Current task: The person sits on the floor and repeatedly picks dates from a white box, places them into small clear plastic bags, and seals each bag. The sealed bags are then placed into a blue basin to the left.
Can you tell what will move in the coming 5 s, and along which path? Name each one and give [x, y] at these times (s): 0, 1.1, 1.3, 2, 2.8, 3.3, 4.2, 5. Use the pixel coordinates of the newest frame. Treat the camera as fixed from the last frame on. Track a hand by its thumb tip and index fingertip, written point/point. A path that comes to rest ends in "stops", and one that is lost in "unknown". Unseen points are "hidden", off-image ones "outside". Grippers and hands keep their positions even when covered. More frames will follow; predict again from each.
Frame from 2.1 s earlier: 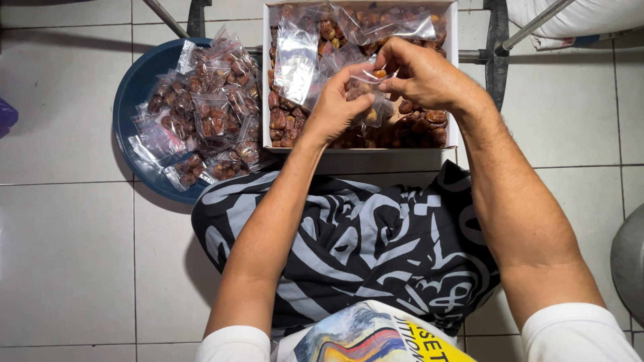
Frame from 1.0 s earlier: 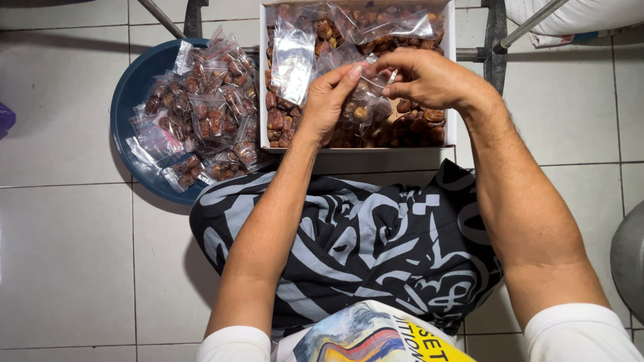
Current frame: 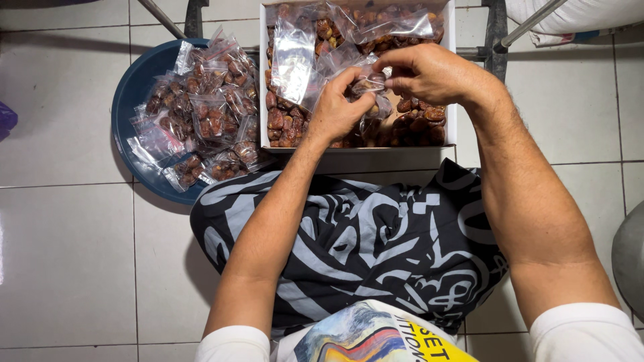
small clear bag filled with dates: [372, 97] [368, 99] [373, 96] [372, 91] [367, 80] [374, 75] [372, 86] [372, 85]
left hand: [370, 95]/[371, 77] [362, 79]/[370, 73] [366, 87]/[366, 60] [370, 84]/[361, 52] [364, 75]/[368, 68] [385, 100]/[373, 54] [362, 75]/[364, 72] [369, 82]/[366, 72]
right hand: [385, 85]/[377, 68] [384, 92]/[373, 85] [386, 82]/[377, 72] [389, 89]/[389, 76] [391, 60]/[393, 61] [394, 56]/[395, 59] [384, 79]/[389, 73] [382, 65]/[385, 40]

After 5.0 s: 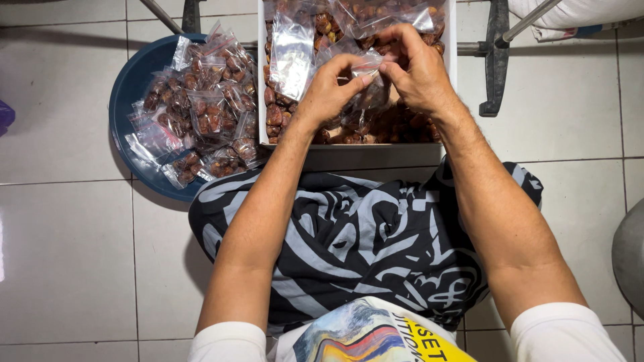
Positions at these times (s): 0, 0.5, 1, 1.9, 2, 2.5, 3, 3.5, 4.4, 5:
small clear bag filled with dates: [370, 84] [369, 85] [367, 84] [365, 88] [365, 88] [369, 90] [369, 90] [365, 85] [335, 106] [335, 106]
left hand: [367, 81]/[364, 71] [365, 75]/[360, 76] [354, 60]/[358, 62] [361, 61]/[365, 62] [361, 62]/[365, 62] [372, 70]/[372, 69] [369, 73]/[370, 73] [351, 63]/[360, 61] [297, 89]/[289, 73] [293, 82]/[275, 55]
right hand: [381, 65]/[384, 39] [378, 75]/[386, 73] [387, 67]/[386, 58] [379, 71]/[380, 65] [381, 69]/[382, 66] [382, 70]/[383, 70] [381, 71]/[381, 70] [382, 61]/[379, 58] [331, 82]/[335, 69] [308, 75]/[313, 76]

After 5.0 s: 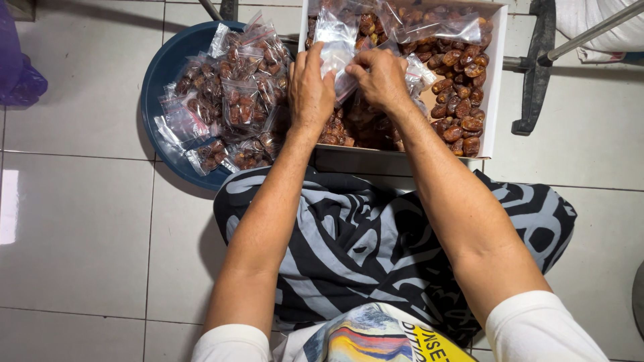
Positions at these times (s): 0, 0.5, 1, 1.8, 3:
empty clear zip bag with red strip: [349, 78] [373, 63] [391, 63] [397, 71] [405, 76]
left hand: [331, 75]/[318, 44] [326, 49]/[323, 51] [318, 43]/[315, 10] [402, 68]/[396, 83] [393, 85]/[379, 91]
right hand: [348, 70]/[353, 71] [393, 40]/[388, 44] [414, 54]/[409, 44] [409, 86]/[415, 66] [421, 86]/[424, 80]

